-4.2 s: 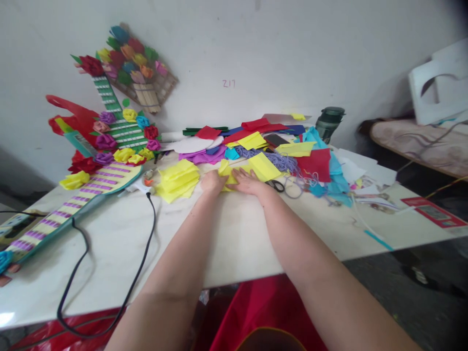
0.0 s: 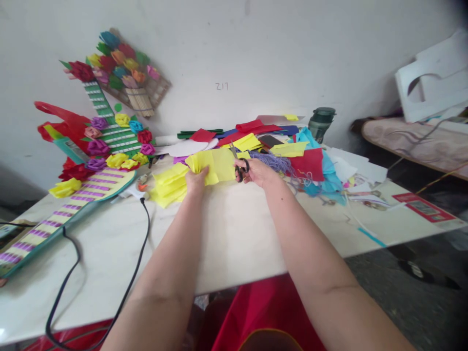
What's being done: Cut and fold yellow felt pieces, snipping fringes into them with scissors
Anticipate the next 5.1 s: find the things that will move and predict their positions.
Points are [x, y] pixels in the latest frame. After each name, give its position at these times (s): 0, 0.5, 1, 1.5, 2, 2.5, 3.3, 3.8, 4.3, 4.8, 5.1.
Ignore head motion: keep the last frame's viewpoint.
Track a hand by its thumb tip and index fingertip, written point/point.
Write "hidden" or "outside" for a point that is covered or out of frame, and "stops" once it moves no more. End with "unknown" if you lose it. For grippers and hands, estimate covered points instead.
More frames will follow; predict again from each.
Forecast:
black-handled scissors: [241, 169] [239, 169] [240, 184] [228, 180] stops
pleated yellow felt strip: [213, 165] [211, 164] [208, 164] [207, 164] stops
left hand: [209, 167]/[205, 164] [208, 166]/[203, 163] [205, 165]/[201, 163] [203, 163]/[199, 162] stops
right hand: [234, 155]/[235, 166] [232, 157]/[233, 174] [231, 182]/[237, 192] [220, 174]/[225, 185] stops

